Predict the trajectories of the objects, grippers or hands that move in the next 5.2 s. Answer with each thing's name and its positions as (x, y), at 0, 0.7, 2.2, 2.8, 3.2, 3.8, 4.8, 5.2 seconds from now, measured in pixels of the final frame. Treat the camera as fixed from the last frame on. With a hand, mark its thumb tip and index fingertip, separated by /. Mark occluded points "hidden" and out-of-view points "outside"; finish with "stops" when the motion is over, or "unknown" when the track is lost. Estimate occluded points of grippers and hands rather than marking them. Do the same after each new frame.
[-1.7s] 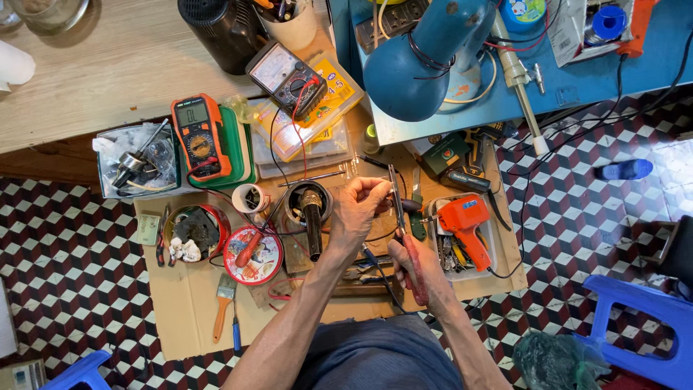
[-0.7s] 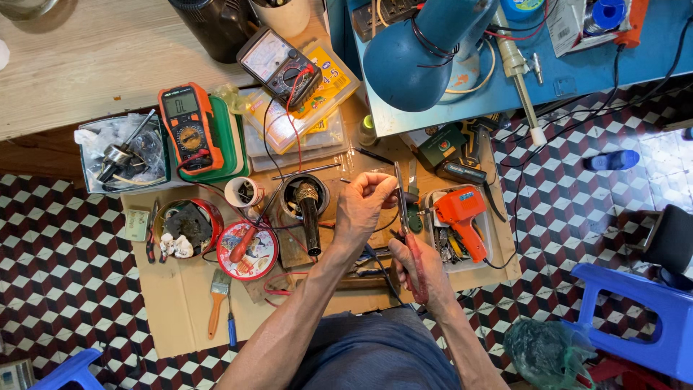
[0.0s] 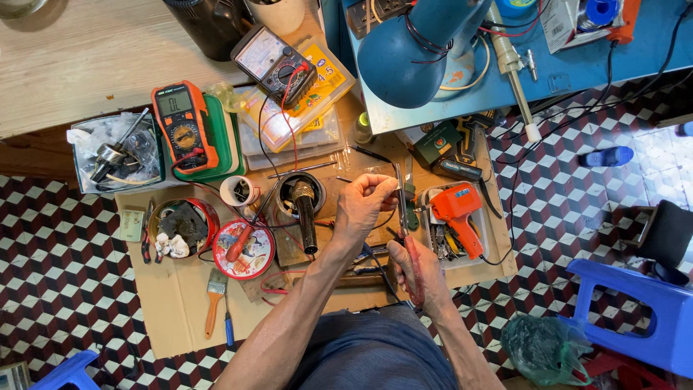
red-handled scissors: (407, 235) (441, 221) (434, 211) (439, 209) (409, 228) (394, 232) stops
small thin whitish strip: (397, 188) (399, 200) (403, 230) (398, 226) (384, 198) (370, 190) stops
left hand: (392, 183)/(393, 183) (394, 198)/(402, 195) (392, 232)/(396, 224) (387, 223)/(395, 225) (369, 198)/(374, 198) (362, 191)/(367, 191) stops
right hand: (393, 245)/(393, 257) (407, 236)/(417, 238) (404, 230)/(415, 222) (404, 226)/(413, 220) (387, 250)/(411, 253) (378, 257)/(405, 244) (378, 259)/(406, 249) (378, 261)/(405, 252)

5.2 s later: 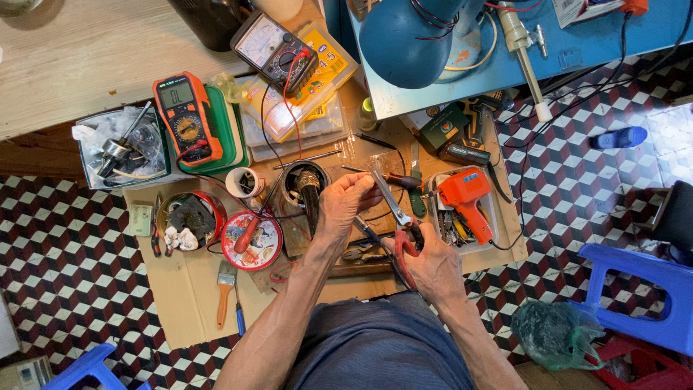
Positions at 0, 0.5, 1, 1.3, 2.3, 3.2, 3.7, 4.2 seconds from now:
black cable with blue and metal connector: (369, 232) (369, 232) (369, 232) (369, 232) (369, 232) (366, 237) (375, 265) (442, 333)
small thin whitish strip: (375, 175) (374, 177) (374, 180) (374, 181) (387, 234) (422, 272) (433, 259) (457, 207)
left hand: (367, 179)/(372, 179) (367, 180)/(372, 181) (368, 182)/(372, 183) (368, 182)/(373, 184) (381, 235)/(385, 236) (386, 240)/(384, 249) (396, 249)/(401, 251) (421, 198)/(422, 190)
right hand: (386, 245)/(413, 236) (387, 246)/(413, 242) (389, 248)/(412, 244) (390, 249)/(414, 249) (393, 238)/(389, 238) (427, 271)/(423, 264) (441, 259)/(436, 257) (466, 213)/(458, 209)

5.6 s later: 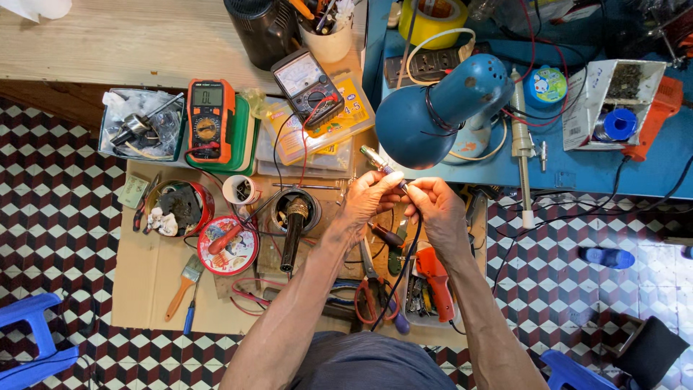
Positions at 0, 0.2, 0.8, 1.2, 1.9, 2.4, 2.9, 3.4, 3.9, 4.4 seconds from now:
black cable with blue and metal connector: (388, 170) (386, 168) (382, 170) (381, 171) (382, 172) (379, 172) (377, 172) (376, 173) (393, 156) (389, 159)
left hand: (396, 176)/(395, 182) (394, 172)/(392, 179) (391, 170)/(392, 175) (391, 171)/(393, 175) (393, 174)/(395, 175) (389, 175)/(393, 177) (385, 176)/(390, 179) (387, 179)/(390, 181) (398, 159)/(406, 169) (394, 172)/(403, 175)
right hand: (414, 190)/(410, 186) (406, 195)/(408, 186) (404, 187)/(405, 183) (404, 185)/(404, 180) (413, 183)/(412, 183) (410, 189)/(409, 183) (403, 191)/(401, 186) (398, 191)/(398, 187) (403, 174)/(402, 174) (401, 179)/(397, 172)

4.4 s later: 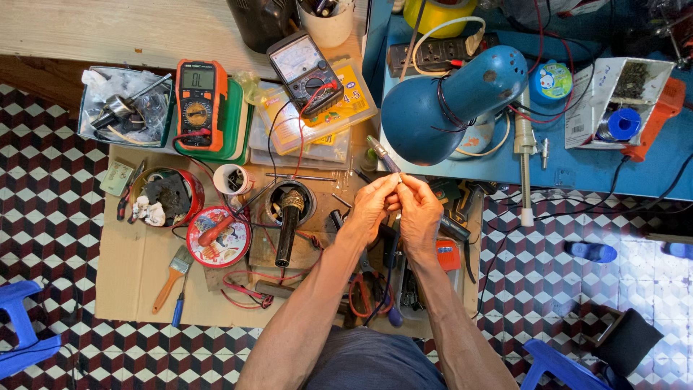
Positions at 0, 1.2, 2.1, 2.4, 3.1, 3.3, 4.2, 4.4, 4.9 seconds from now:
black cable with blue and metal connector: (389, 163) (403, 192) (402, 196) (402, 199) (406, 201) (408, 202) (413, 200) stops
left hand: (393, 176)/(402, 179) (382, 210)/(389, 215) (385, 215)/(384, 206) (386, 213)/(383, 206) (389, 213)/(387, 210) stops
right hand: (401, 185)/(397, 177) (404, 197)/(398, 190) (403, 196)/(404, 198) stops

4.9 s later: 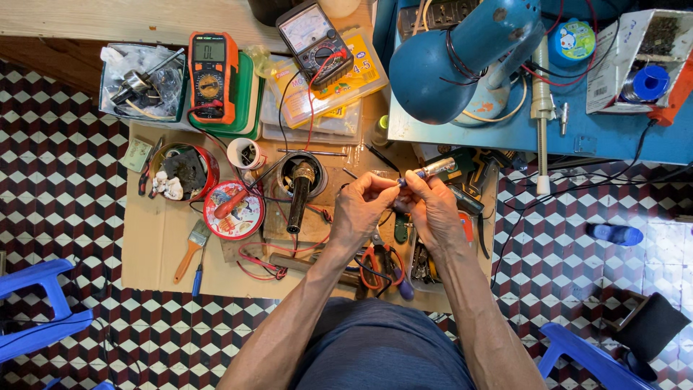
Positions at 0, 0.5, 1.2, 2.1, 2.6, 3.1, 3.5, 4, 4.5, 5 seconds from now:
black cable with blue and metal connector: (419, 174) (420, 175) (417, 175) (412, 174) (386, 189) (397, 200) (376, 217) (385, 194) (397, 137) (394, 138)
left hand: (396, 187)/(395, 188) (401, 190)/(396, 189) (395, 188)/(396, 186) (390, 193)/(390, 192) (380, 206)/(378, 203) (390, 237)/(389, 220) (392, 224)/(395, 228) (400, 204)/(410, 194) (403, 145)/(407, 143) (400, 144)/(405, 147)
right hand: (413, 175)/(413, 176) (413, 174)/(414, 179) (412, 175)/(410, 179) (404, 179)/(402, 185) (399, 199)/(393, 194) (412, 223)/(407, 211) (405, 243)/(408, 230) (417, 228)/(423, 223) (421, 160)/(426, 157) (418, 152)/(418, 150)

